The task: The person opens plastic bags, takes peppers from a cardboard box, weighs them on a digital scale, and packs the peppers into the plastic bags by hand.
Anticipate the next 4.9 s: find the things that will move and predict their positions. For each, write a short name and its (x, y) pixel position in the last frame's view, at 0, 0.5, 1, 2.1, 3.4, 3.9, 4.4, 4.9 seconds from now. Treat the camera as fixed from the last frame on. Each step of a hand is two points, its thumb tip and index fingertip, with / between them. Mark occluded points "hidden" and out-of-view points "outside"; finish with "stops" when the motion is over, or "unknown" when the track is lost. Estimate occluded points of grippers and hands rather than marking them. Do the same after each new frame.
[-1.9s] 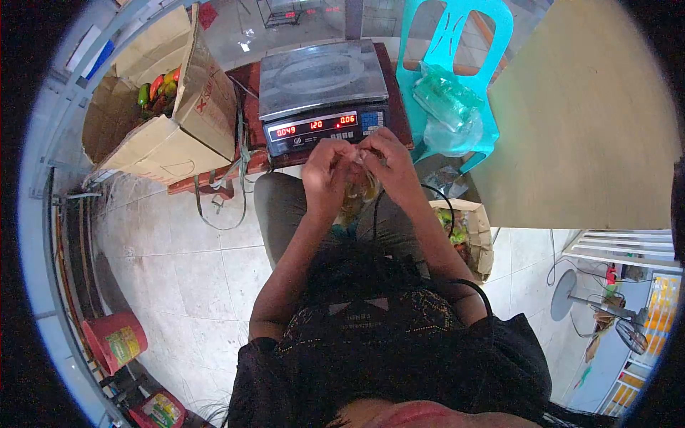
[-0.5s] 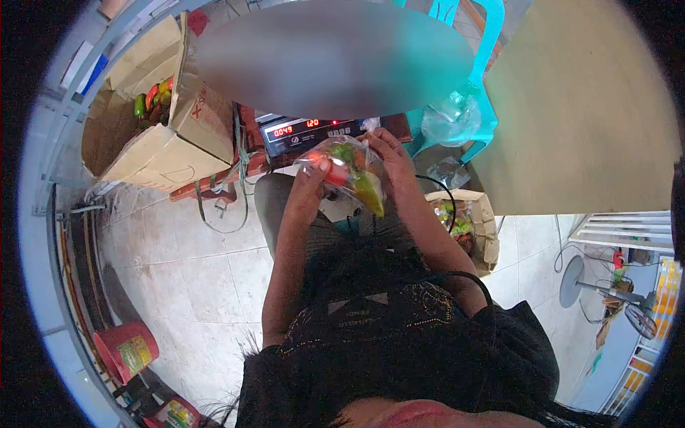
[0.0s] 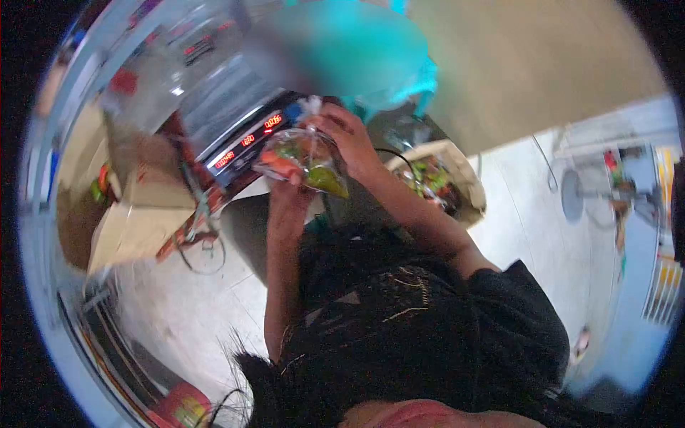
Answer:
clear bag filled with peppers: (303, 160) (444, 151) (430, 169) hidden hidden hidden hidden hidden
empty clear plastic bag: hidden hidden hidden hidden (397, 43) (340, 66) (291, 163) (251, 162)
left hand: (293, 172)/(297, 152) (243, 197)/(233, 188) (238, 213)/(224, 209) (232, 216)/(220, 213) (233, 215)/(222, 212) (236, 210)/(228, 199) (277, 159)/(272, 151) (232, 186)/(212, 178)
right hand: (320, 122)/(315, 121) (450, 148)/(450, 147) (429, 165)/(431, 163) (373, 69)/(378, 62) (390, 3)/(396, 8) outside (234, 135)/(247, 125) (283, 133)/(284, 123)

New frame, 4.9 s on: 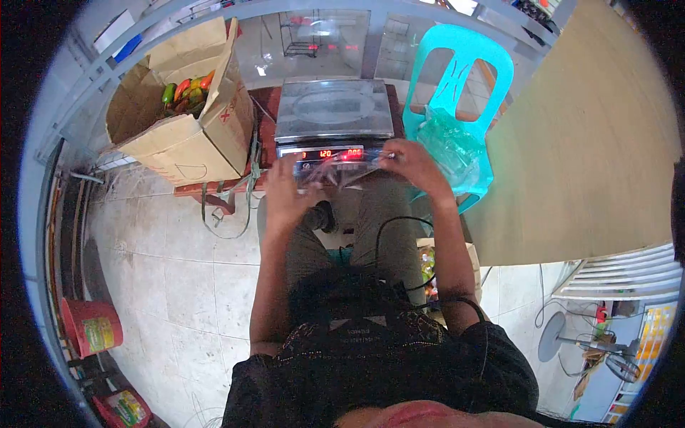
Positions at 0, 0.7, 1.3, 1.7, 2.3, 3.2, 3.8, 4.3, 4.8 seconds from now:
empty clear plastic bag: (342, 171) (344, 190) (353, 194) (342, 189) (346, 180) (345, 191) (354, 211) (351, 209) (342, 213)
left hand: (314, 178)/(302, 161) (326, 168)/(330, 173) (343, 170)/(344, 172) (319, 159)/(323, 168) (312, 159)/(317, 165) (340, 175)/(337, 174) (356, 187)/(354, 184) (344, 180)/(343, 180) (345, 195)/(343, 198)
right hand: (380, 166)/(384, 159) (372, 148)/(370, 147) (353, 155)/(358, 159) (355, 162)/(356, 165) (381, 149)/(388, 166) (357, 169)/(365, 178) (355, 174)/(372, 186) (358, 176)/(372, 182) (362, 165)/(362, 172)

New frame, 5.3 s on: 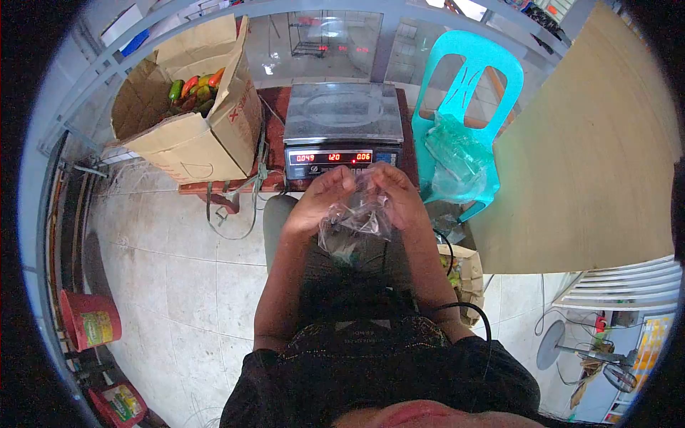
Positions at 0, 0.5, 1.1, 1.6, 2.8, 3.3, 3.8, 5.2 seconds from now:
empty clear plastic bag: (354, 219) (352, 200) (364, 210) (353, 207) (358, 200) (353, 207) (354, 200) (366, 195)
left hand: (352, 183)/(350, 192) (319, 170)/(327, 179) (341, 209)/(354, 199) (310, 181)/(331, 180) (313, 175)/(330, 174) (312, 185)/(316, 195) (315, 178)/(323, 186) (343, 206)/(347, 200)
right hand: (379, 172)/(373, 181) (380, 168)/(372, 173) (400, 164)/(387, 165) (391, 182)/(376, 184) (394, 173)/(386, 179) (382, 184)/(378, 188) (376, 178)/(376, 188) (397, 170)/(383, 168)

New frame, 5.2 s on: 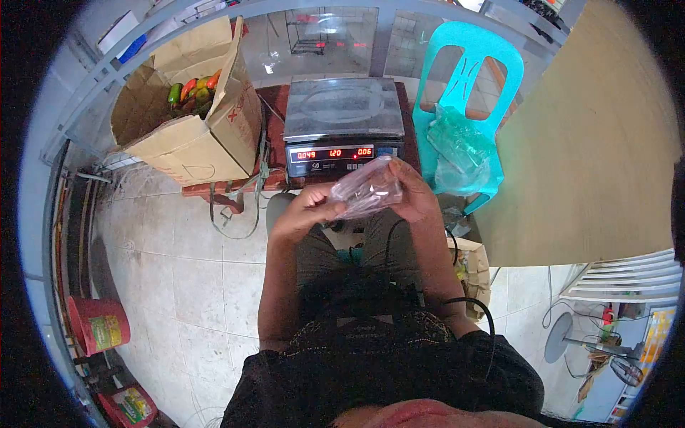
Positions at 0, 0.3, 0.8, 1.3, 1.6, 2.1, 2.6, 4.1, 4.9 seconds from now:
empty clear plastic bag: (365, 190) (354, 186) (359, 193) (353, 197) (346, 213) (339, 195) (347, 191) (344, 193) (337, 199)
left hand: (342, 202)/(347, 195) (302, 170)/(323, 168) (313, 176)/(320, 198) (309, 175)/(314, 193) (332, 203)/(325, 206) (328, 218)/(328, 205) (333, 216)/(333, 205) (335, 212)/(334, 205) (331, 214)/(327, 209)
right hand: (396, 163)/(381, 162) (395, 163)/(380, 158) (394, 170)/(377, 163) (381, 185)/(371, 183) (357, 205)/(362, 205) (356, 223)/(353, 211) (358, 213)/(355, 199) (363, 203)/(358, 195) (349, 212)/(343, 202)

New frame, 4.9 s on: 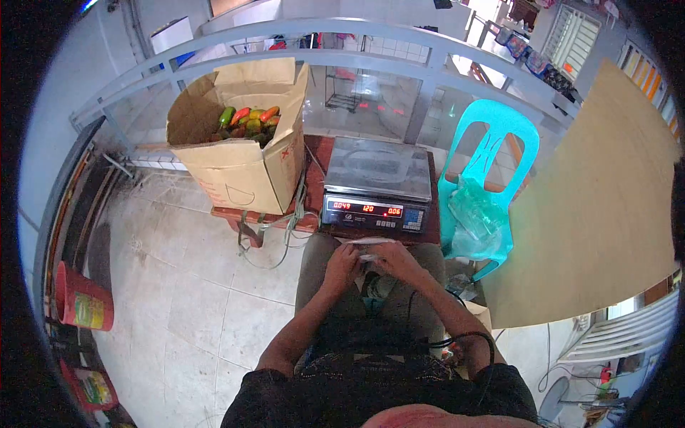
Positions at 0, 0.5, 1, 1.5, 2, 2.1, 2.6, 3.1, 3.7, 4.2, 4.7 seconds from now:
left hand: (359, 261)/(357, 256) (362, 264)/(361, 259) (360, 253)/(358, 249) (367, 252)/(364, 248) (363, 250)/(362, 237) (362, 249)/(362, 237) (362, 243)/(360, 235) (364, 245)/(360, 234) (365, 244)/(362, 237) (366, 251)/(364, 239) (370, 255)/(368, 246)
right hand: (377, 261)/(373, 252) (297, 154)/(291, 149) (222, 140)/(232, 141) (232, 143)/(241, 150) (239, 150)/(245, 156) (238, 150)/(244, 156) (243, 156)/(246, 158) (245, 158)/(248, 155) (243, 156)/(246, 154) (239, 154)/(241, 155) (240, 147)/(243, 153)

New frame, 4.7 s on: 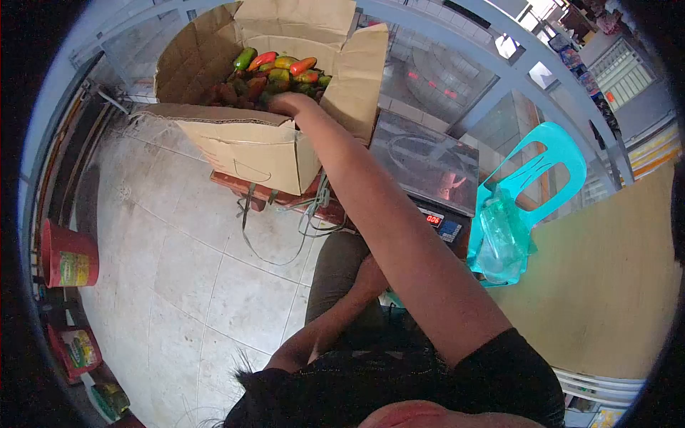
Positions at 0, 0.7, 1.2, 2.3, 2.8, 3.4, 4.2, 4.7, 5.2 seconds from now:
handful of red and green peppers: hidden hidden (281, 108) (434, 143) (428, 162) (442, 165) (437, 166) (451, 173) (451, 173)
left hand: (401, 269)/(398, 255) (398, 264)/(398, 254) (396, 268)/(397, 258) (404, 272)/(404, 265) (403, 272)/(402, 266) (402, 272)/(402, 265) (403, 271)/(403, 262) (405, 270)/(407, 258) (410, 250)/(416, 238)
right hand: (259, 108)/(262, 115) (260, 126)/(262, 125) (254, 100)/(263, 109) (437, 152)/(441, 143) (425, 181)/(437, 150) (445, 182)/(457, 152) (446, 159)/(447, 146) (426, 270)/(425, 251) (436, 268)/(428, 258)

